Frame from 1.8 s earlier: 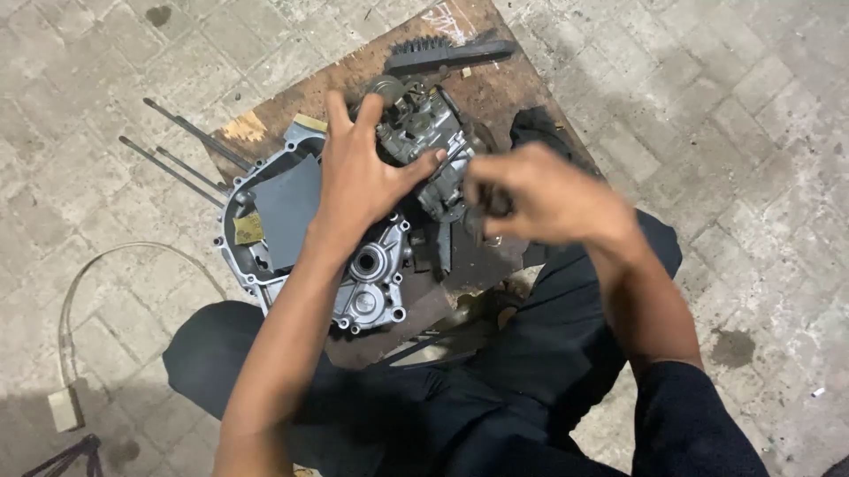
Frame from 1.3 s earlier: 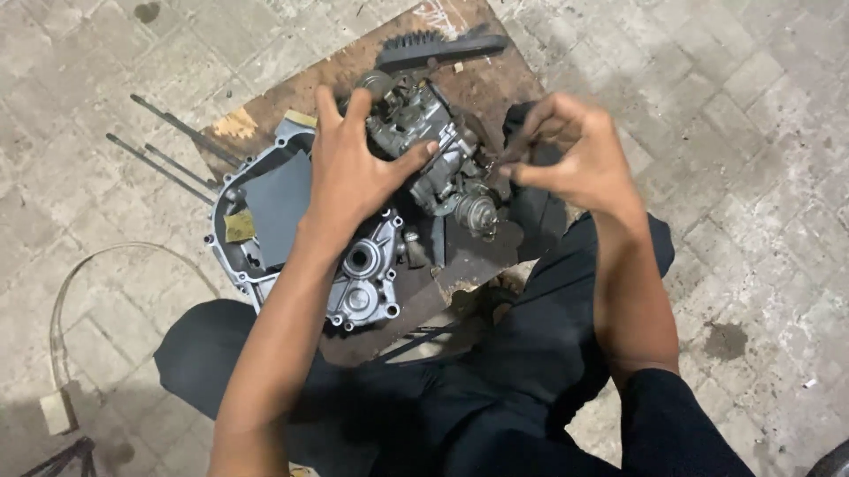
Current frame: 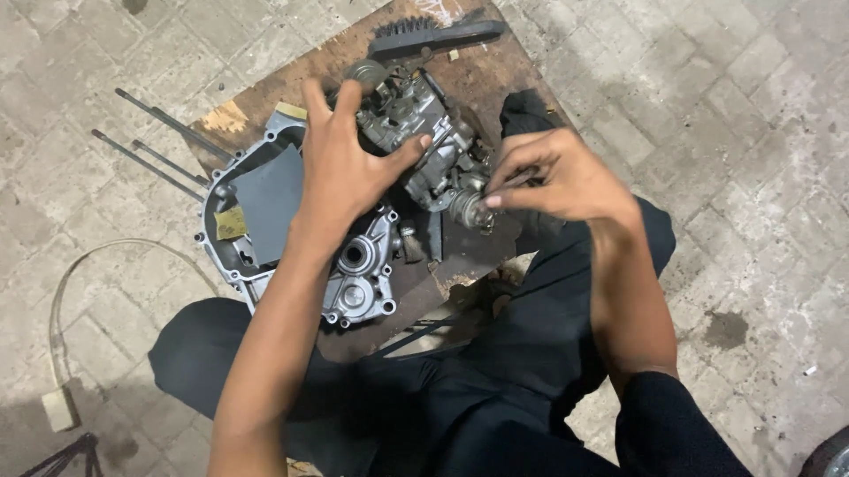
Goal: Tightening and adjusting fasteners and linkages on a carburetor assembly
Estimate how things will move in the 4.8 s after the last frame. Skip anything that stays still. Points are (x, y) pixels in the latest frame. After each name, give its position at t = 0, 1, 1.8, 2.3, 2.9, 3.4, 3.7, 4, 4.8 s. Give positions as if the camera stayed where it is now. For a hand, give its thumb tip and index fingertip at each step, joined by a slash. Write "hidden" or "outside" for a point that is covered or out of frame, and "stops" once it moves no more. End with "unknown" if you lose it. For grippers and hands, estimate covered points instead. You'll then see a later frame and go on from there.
grey metal carburetor assembly: (422, 140) (424, 142) (436, 150) (460, 157) (458, 157) (454, 155) (453, 153) stops
small thin dark tool: (512, 182) (514, 172) (513, 192) (510, 195) (508, 198) (525, 187) (517, 203) (512, 212) (491, 196)
left hand: (433, 141)/(369, 93) (434, 142)/(371, 93) (451, 159)/(386, 99) (479, 180)/(427, 105) (474, 190)/(423, 102) (470, 179)/(420, 103) stops
right hand: (492, 207)/(493, 198) (501, 188)/(498, 179) (513, 200)/(517, 190) (509, 203)/(510, 192) (516, 207)/(510, 195) (529, 194)/(529, 188) (529, 214)/(525, 204) (522, 222)/(519, 212) (496, 206)/(487, 194)

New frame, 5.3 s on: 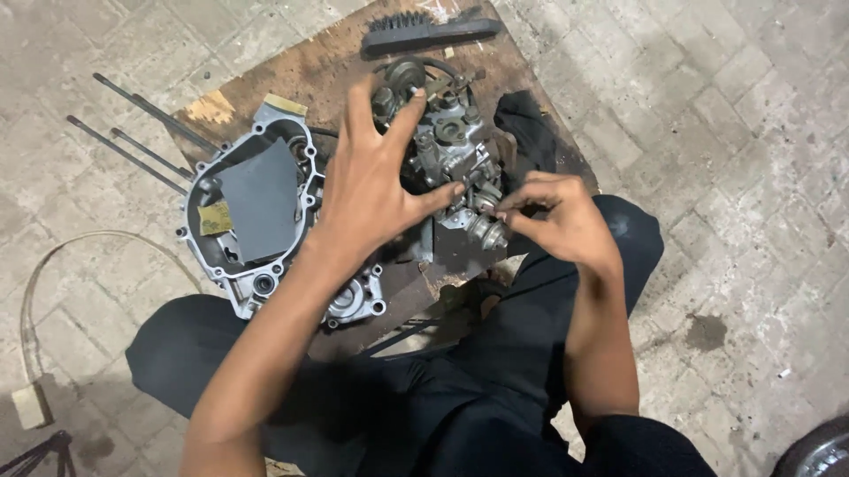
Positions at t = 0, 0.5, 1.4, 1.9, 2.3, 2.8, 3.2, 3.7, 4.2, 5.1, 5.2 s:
grey metal carburetor assembly: (450, 148) (478, 188) (471, 193) (474, 191) (474, 186) stops
small thin dark tool: (496, 211) (497, 231) (546, 82) (555, 90) (543, 147) (550, 153) (549, 148) (547, 150) (545, 149) (560, 147) (555, 147)
left hand: (467, 185)/(422, 94) (462, 236)/(476, 149) (440, 247)/(446, 125) (442, 247)/(446, 134) (442, 246)/(450, 135) (442, 244)/(450, 133) (442, 246)/(450, 135) (441, 245)/(449, 133) stops
right hand: (507, 220)/(497, 209) (508, 239)/(500, 228) (548, 90)/(551, 88) (557, 101)/(559, 86) (554, 160)/(550, 146) (556, 165)/(559, 149) (559, 161)/(560, 145) (556, 160)/(551, 149) (554, 158)/(552, 155) (531, 146)/(533, 150) (537, 156)/(534, 153)

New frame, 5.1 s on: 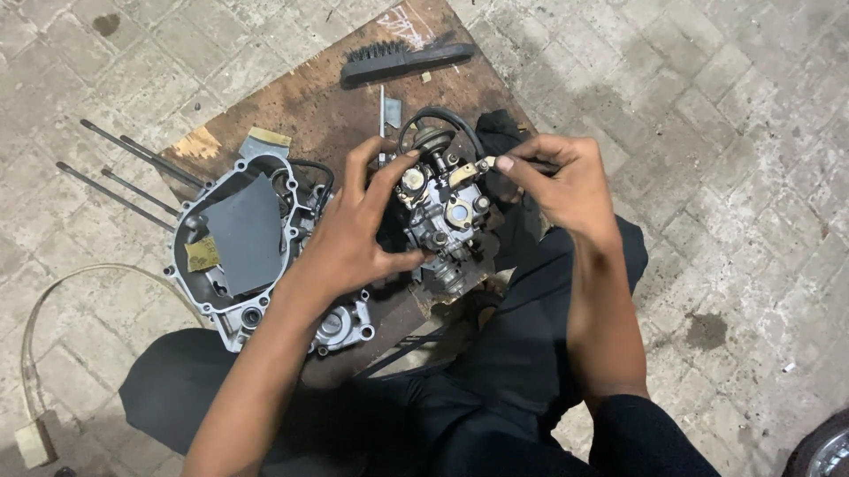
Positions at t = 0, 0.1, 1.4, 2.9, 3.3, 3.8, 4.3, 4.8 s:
small thin dark tool: (531, 164) (525, 165) (510, 157) (507, 159) (538, 134) (512, 157) stops
right hand: (501, 165)/(504, 169) (508, 174)/(505, 172) (498, 161)/(501, 166) (505, 171)/(500, 172) (546, 135)/(541, 140) (499, 165)/(507, 166) (504, 161)/(513, 161) (506, 164)/(532, 171)

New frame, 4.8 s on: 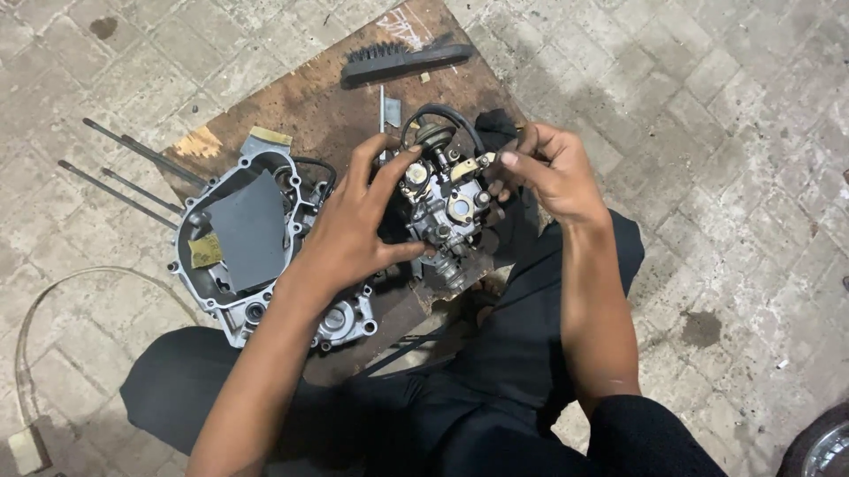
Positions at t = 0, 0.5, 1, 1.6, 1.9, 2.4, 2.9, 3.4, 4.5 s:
black cloth rag: (512, 199) (512, 199) (512, 199) (512, 199) (512, 199) (514, 176) (522, 126) (503, 145) (517, 152)
small thin dark tool: (504, 152) (512, 154) (514, 162) (516, 161) (527, 168) hidden hidden hidden hidden
right hand: (504, 159)/(529, 165) (513, 163)/(533, 164) (515, 167)/(534, 174) (520, 161)/(537, 169) (504, 168)/(517, 172) (542, 168)/(521, 155) (538, 159)/(545, 143) (493, 160)/(501, 165) (498, 163)/(499, 169)

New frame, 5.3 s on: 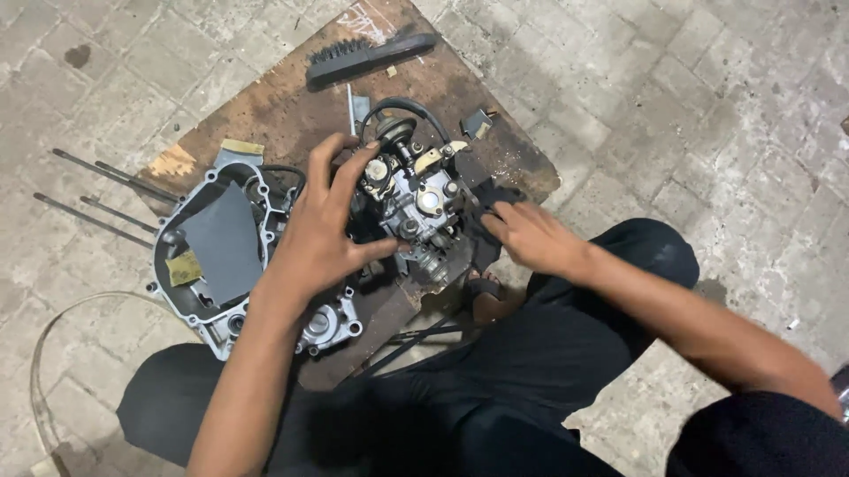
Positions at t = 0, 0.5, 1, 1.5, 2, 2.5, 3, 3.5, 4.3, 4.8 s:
black cloth rag: (488, 219) (577, 94) (495, 192) (485, 197) (485, 197) (485, 197) (488, 191) (500, 205) (481, 210) (477, 213)
small thin dark tool: hidden hidden (532, 152) (489, 184) (495, 199) (508, 196) hidden hidden hidden hidden
left hand: (397, 253)/(375, 147) (398, 255)/(379, 150) (409, 261)/(382, 150) (443, 257)/(370, 147) (445, 244)/(382, 156) (441, 247)/(385, 156) (444, 246)/(385, 154) (441, 245)/(384, 152) stops
right hand: (506, 231)/(489, 216) (612, 109)/(605, 85) (528, 163)/(516, 132) (494, 193)/(487, 181) (498, 205)/(489, 198) (499, 211)/(499, 204) (527, 173)/(513, 181) (528, 197)/(526, 193) (484, 198)/(495, 200) (467, 209)/(484, 189)

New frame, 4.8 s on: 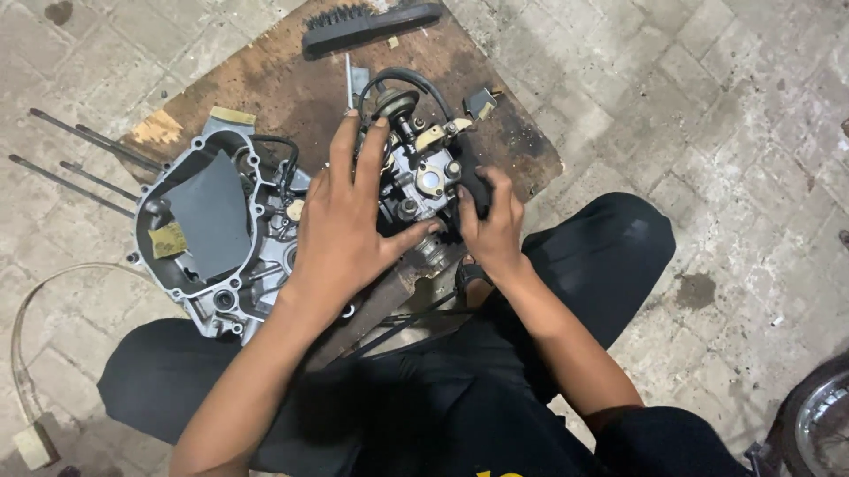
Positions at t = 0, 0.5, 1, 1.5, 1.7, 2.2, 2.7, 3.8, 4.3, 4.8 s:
grey metal carburetor assembly: (417, 175) (420, 178) (418, 175) (412, 173) (411, 176) (410, 165) (395, 137) (402, 154) (407, 171) (404, 173)
black cloth rag: (475, 193) (476, 208) (485, 217) (484, 226) (481, 215) stops
small thin dark tool: hidden hidden hidden hidden hidden hidden hidden (470, 170) (470, 178) (462, 200)
left hand: (432, 225)/(377, 122) (421, 230)/(387, 126) (420, 230)/(381, 123) (421, 228)/(375, 121) (433, 229)/(367, 122) (428, 194)/(356, 81) (402, 141)/(334, 30) (405, 173)/(361, 44) (403, 221)/(370, 95) (402, 224)/(368, 96)
right hand: (465, 190)/(482, 170) (470, 207)/(473, 175) (489, 215)/(496, 197) (489, 233)/(511, 199) (482, 217)/(509, 194) (521, 225)/(505, 196) (504, 197)/(489, 189) (484, 181)/(473, 176) (469, 183)/(476, 170) (472, 209)/(467, 202)

